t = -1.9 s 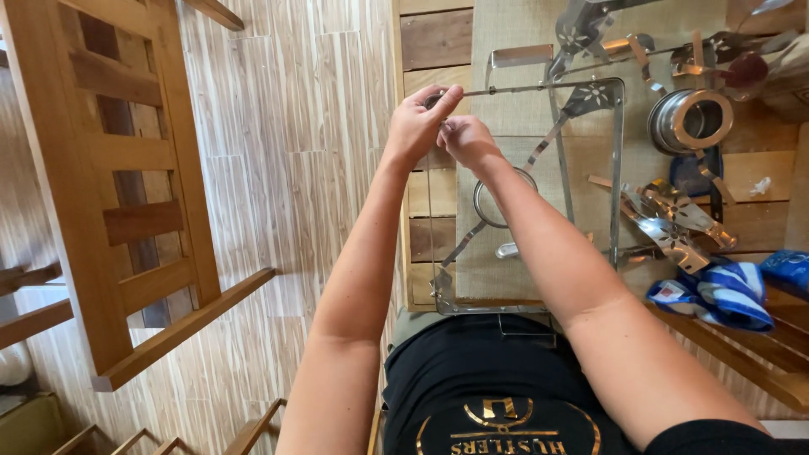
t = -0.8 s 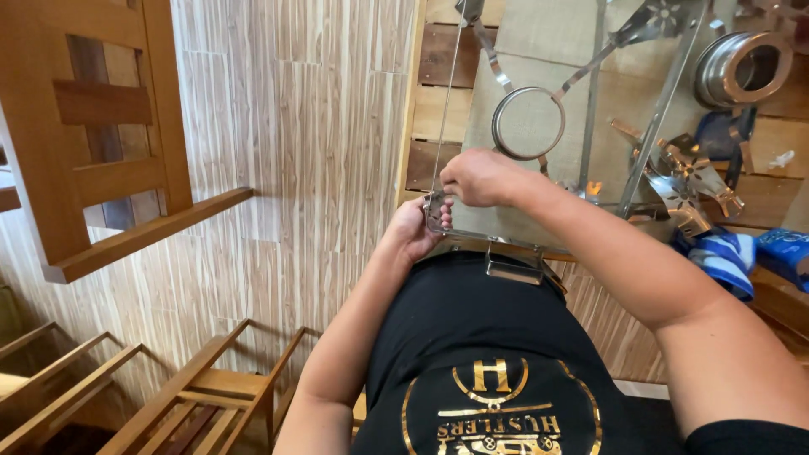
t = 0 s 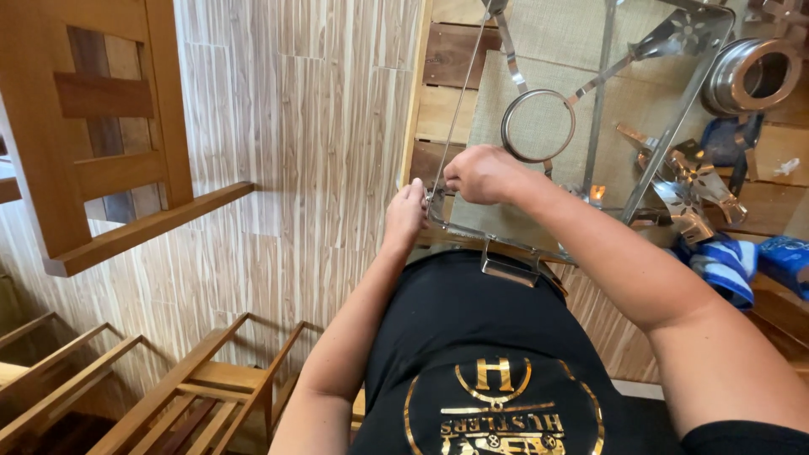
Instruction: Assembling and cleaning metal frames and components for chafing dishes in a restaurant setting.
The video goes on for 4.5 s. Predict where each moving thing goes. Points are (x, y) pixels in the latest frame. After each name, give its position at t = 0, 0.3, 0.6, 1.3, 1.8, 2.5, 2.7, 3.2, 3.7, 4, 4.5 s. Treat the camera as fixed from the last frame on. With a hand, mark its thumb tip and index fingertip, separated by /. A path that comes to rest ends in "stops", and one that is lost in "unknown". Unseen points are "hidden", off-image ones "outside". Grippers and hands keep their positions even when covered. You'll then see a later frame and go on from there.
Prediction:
left hand: (417, 183)/(432, 197) (396, 156)/(432, 182) (393, 158)/(424, 191) (393, 160)/(424, 190) (393, 157)/(426, 188) (432, 181)/(446, 193) (436, 189)/(454, 196) (437, 194)/(452, 198) (439, 201)/(453, 205) (439, 200)/(456, 207) (436, 195)/(453, 206)
right hand: (453, 186)/(453, 189) (457, 188)/(452, 186) (462, 190)/(454, 188) (459, 190)/(453, 187) (459, 189)/(454, 190) (453, 189)/(449, 186) (465, 191)/(455, 189) (471, 191)/(459, 190) (470, 192)/(460, 193) stops

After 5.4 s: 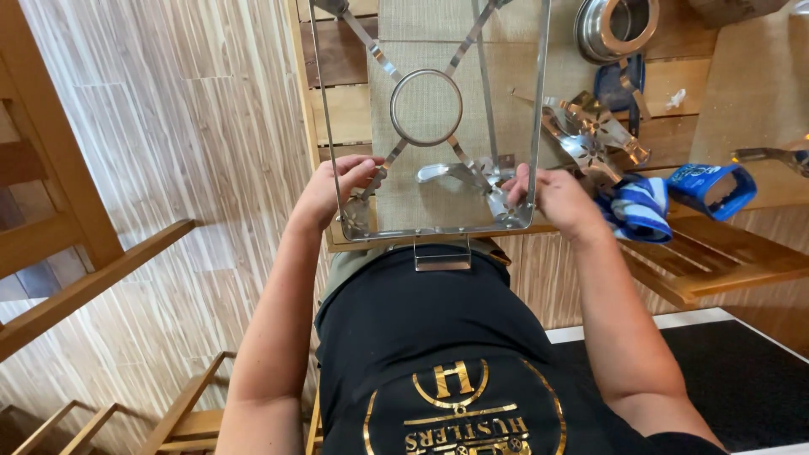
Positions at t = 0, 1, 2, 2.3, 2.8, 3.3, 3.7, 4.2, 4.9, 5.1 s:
steel chafing dish frame with center ring: (426, 107) (392, 131) (348, 143) (370, 137) (372, 132) (381, 122) (388, 131) (393, 134) (379, 137) (381, 126)
left hand: (369, 162)/(378, 159) (414, 218)/(410, 205) (340, 246)/(334, 237) (355, 230)/(350, 221) (326, 196)/(332, 195) (334, 229)/(352, 224) (336, 240)/(352, 228) (335, 237)/(351, 236) (216, 231)/(275, 193) (252, 212)/(274, 180)
right hand: (523, 170)/(513, 193) (452, 241)/(442, 249) (420, 219)/(415, 219) (434, 211)/(425, 214) (334, 211)/(323, 211) (348, 220)/(355, 215) (346, 223)/(354, 221) (349, 221)/(351, 219) (316, 197)/(323, 197) (307, 169)/(310, 163)

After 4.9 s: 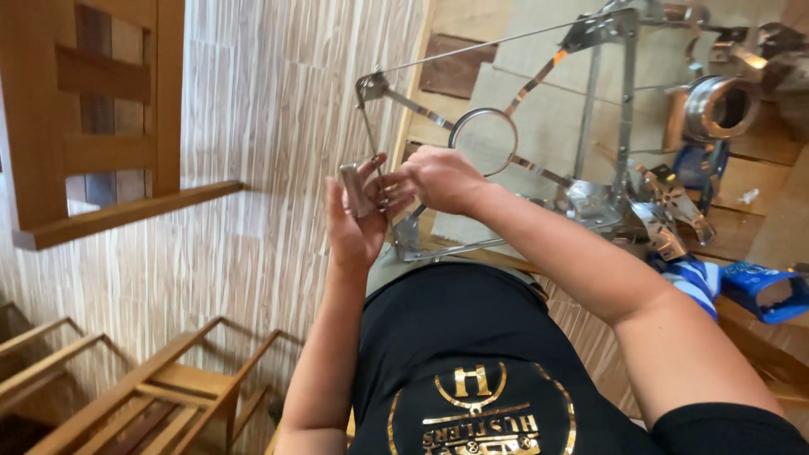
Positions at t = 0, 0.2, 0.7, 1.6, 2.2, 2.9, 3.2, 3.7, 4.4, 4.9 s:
steel chafing dish frame with center ring: (484, 142) (479, 134) (472, 139) (501, 164) (758, 358) (780, 261) (714, 177) (672, 153) (677, 162) (677, 162)
blue and white striped cloth: (689, 281) (689, 281) (689, 281) (689, 281) (689, 281) (689, 281) (689, 281) (689, 281) (677, 295) (696, 348)
left hand: (323, 177)/(380, 162) (353, 172)/(378, 152) (350, 168)/(377, 147) (279, 217)/(349, 182) (583, 304)/(593, 266) (696, 290)/(741, 299) (673, 198)/(680, 205) (656, 165)/(638, 169) (681, 248)/(654, 224) (750, 362)/(739, 339)
right hand: (407, 179)/(411, 181) (427, 145)/(432, 141) (602, 147)/(594, 162) (718, 307)/(706, 309) outside outside outside outside (746, 336)/(754, 315) (771, 420)/(778, 390)

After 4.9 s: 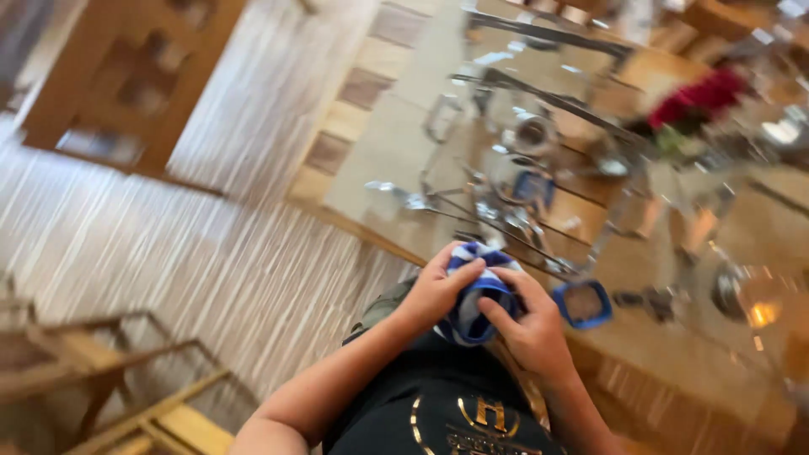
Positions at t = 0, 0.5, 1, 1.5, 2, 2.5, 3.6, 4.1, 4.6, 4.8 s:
steel chafing dish frame with center ring: (521, 179) (521, 179) hidden hidden hidden hidden (551, 172) (423, 198) (307, 220) (271, 340)
blue and white striped cloth: (478, 294) (381, 311) (224, 398) outside (222, 439) (258, 432) (305, 417) (322, 403) outside outside
left hand: (476, 263)/(479, 254) (334, 321)/(336, 304) outside/(155, 432) outside outside outside (256, 429)/(263, 402) (262, 422)/(264, 401) outside outside
right hand: (479, 308)/(487, 282) (366, 339)/(354, 289) (181, 436)/(168, 421) outside outside (194, 438)/(202, 428) (644, 190)/(644, 200) unknown

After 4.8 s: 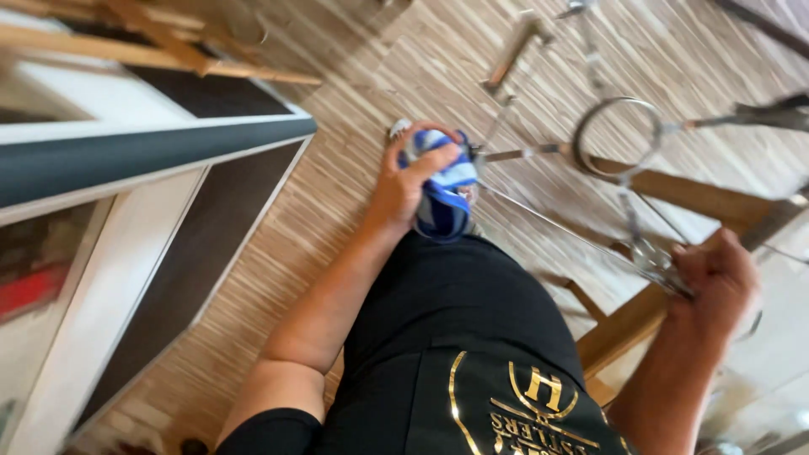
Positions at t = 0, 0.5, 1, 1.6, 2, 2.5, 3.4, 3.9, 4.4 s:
steel chafing dish frame with center ring: (617, 136) (432, 67) (405, 69) (391, 65) (396, 74) (397, 74) (408, 85) (409, 71) (415, 63)
blue and white striped cloth: (441, 181) (323, 88) (397, 141) (403, 131) (393, 153) (405, 135) (405, 150) (396, 144) (399, 136)
left hand: (455, 157)/(459, 143) (353, 80)/(340, 55) (436, 137)/(439, 106) (432, 135)/(439, 99) (428, 134)/(433, 98) (421, 113)/(426, 108) (388, 91)/(392, 100) (388, 81)/(389, 85) (389, 77)/(392, 83)
right hand: (732, 243)/(718, 268) (539, 93)/(543, 103) (510, 64)/(519, 74) outside (437, 120)/(450, 118) (423, 70)/(429, 62) (424, 73)/(433, 60) (360, 57)/(367, 42) (397, 22)/(406, 17)

